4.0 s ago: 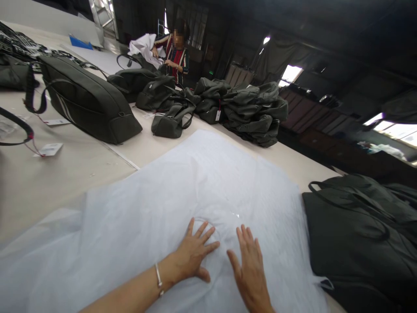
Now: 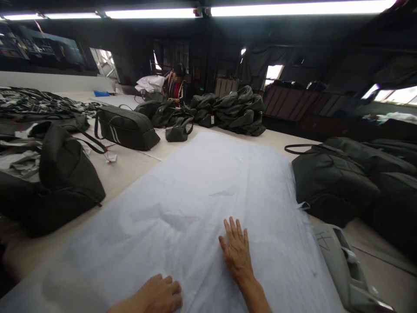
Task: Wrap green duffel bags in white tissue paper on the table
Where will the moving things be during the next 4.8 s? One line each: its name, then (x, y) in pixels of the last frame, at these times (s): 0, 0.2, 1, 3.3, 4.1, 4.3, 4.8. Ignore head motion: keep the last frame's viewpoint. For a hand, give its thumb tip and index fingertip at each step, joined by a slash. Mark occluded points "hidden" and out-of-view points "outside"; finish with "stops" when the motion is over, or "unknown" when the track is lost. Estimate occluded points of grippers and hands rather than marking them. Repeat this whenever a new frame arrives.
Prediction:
white translucent wrapping sheet: (192, 222) (192, 220) (195, 196) (201, 229) (195, 209) stops

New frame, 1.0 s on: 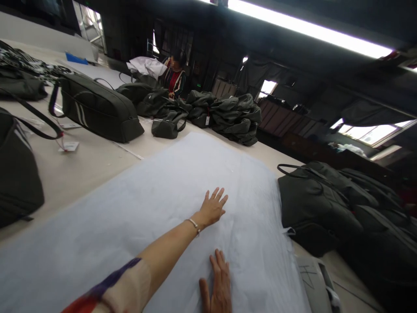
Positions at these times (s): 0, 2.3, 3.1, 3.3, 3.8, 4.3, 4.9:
white translucent wrapping sheet: (179, 222) (181, 274) (179, 246) stops
left hand: (225, 212)/(228, 197) (212, 264)/(214, 260) (219, 257)/(217, 244) (223, 243)/(221, 222) (235, 247)/(234, 231) (232, 236)/(232, 241) (219, 259)/(214, 259)

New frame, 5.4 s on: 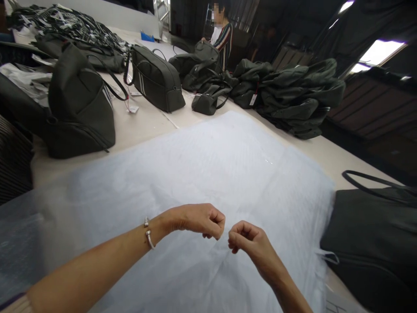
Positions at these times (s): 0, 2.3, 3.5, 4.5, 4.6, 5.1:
white translucent wrapping sheet: (189, 198) (189, 198) (205, 196) (197, 243) (195, 254) (192, 246)
left hand: (215, 239)/(214, 239) (155, 237)/(160, 223) (190, 189)/(197, 174) unknown
right hand: (229, 235)/(230, 238) (198, 178)/(202, 167) (253, 203)/(262, 192) unknown

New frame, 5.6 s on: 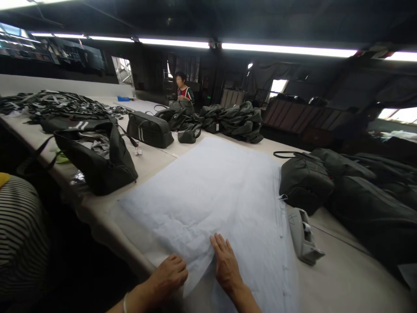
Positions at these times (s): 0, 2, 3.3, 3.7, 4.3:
right hand: (224, 260)/(211, 237) (314, 236)/(313, 242) (311, 235)/(310, 239) (318, 246)/(321, 250) (280, 227)/(279, 227)

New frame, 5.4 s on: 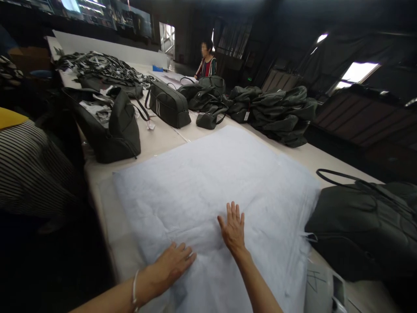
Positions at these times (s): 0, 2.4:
white translucent wrapping sheet: (212, 200) (225, 216)
left hand: (181, 267)/(196, 256) (174, 288)/(188, 254)
right hand: (222, 215)/(230, 205) outside

